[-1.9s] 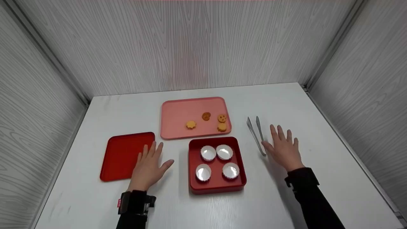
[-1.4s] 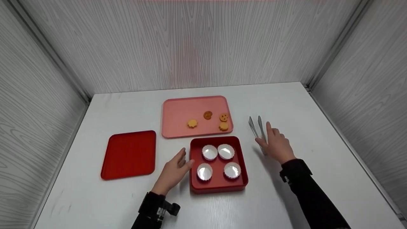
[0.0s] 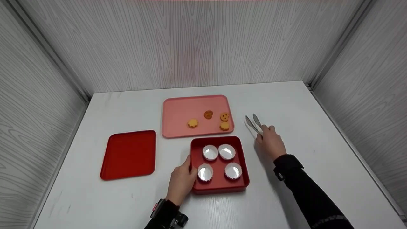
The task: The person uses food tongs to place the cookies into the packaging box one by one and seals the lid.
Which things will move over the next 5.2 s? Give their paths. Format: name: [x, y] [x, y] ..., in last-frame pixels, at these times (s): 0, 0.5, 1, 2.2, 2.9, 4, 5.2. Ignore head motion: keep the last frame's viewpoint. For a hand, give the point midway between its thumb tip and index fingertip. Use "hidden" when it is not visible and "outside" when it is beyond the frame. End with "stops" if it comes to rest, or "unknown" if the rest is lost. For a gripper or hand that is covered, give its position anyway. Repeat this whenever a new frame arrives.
metal food tongs: [258, 130] [245, 128] [240, 129] [238, 129] [241, 128] [243, 154] [243, 153]
plain round yellow cookie: [225, 126] [225, 126] [225, 126] [225, 123] [226, 120] [227, 148] [227, 152]
right hand: [258, 129] [240, 128] [237, 131] [235, 129] [238, 127] [243, 153] [242, 153]

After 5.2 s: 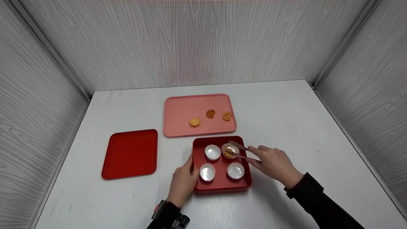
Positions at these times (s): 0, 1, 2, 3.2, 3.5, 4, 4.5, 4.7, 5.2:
metal food tongs: [246, 153] [245, 154] [247, 137] [239, 121] [238, 121] [238, 122] [237, 122] [237, 120] [232, 120]
right hand: [245, 153] [243, 155] [246, 137] [235, 122] [233, 121] [233, 121] [233, 123] [232, 123] [226, 122]

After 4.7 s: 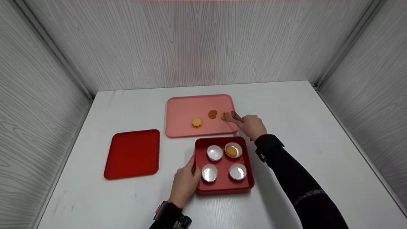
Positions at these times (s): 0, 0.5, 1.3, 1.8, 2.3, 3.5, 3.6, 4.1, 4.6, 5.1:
metal food tongs: [239, 121] [234, 120] [233, 122] [234, 121] [235, 119] [241, 120] [241, 121] [238, 146] [231, 154] [231, 154]
chocolate chip cookie: [225, 116] [221, 116] [221, 116] [225, 113] [224, 113] [227, 113] [228, 114] [221, 140] [215, 151] [216, 152]
right hand: [234, 123] [229, 123] [230, 121] [233, 121] [232, 121] [238, 120] [238, 122] [237, 145] [231, 154] [230, 154]

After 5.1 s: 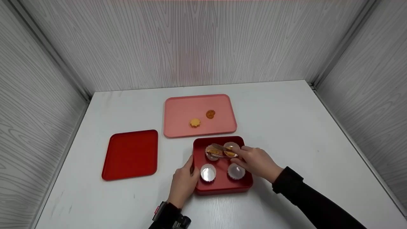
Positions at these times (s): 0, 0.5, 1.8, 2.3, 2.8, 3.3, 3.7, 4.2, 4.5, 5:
metal food tongs: [230, 153] [231, 150] [233, 128] [220, 127] [215, 128] [209, 125] [211, 123] [220, 122] [226, 125] [239, 132]
flower-shaped yellow cookie: [195, 122] [195, 122] [195, 122] [195, 122] [195, 122] [195, 122] [198, 119] [206, 118] [210, 118] [221, 126]
right hand: [228, 154] [230, 149] [232, 127] [217, 127] [212, 128] [207, 123] [210, 122] [221, 122] [227, 125] [241, 134]

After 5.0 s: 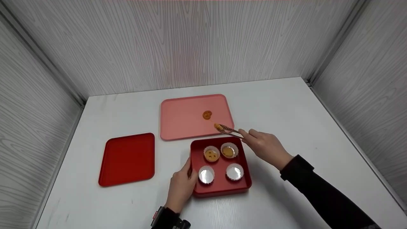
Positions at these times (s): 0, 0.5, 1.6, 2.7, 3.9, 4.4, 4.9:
metal food tongs: [237, 133] [250, 147] [251, 171] [246, 165] [244, 140] [230, 123] [219, 118]
flower-shaped yellow cookie: [218, 127] [231, 141] [235, 171] [233, 165] stops
right hand: [238, 134] [253, 147] [256, 167] [250, 161] [247, 140] [230, 122] [219, 118]

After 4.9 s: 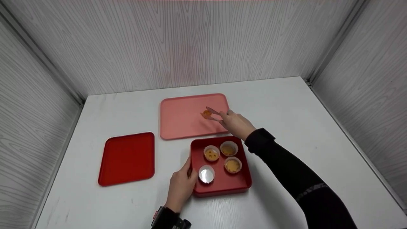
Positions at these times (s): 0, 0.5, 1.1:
right hand: [219, 117] [210, 115] [220, 116]

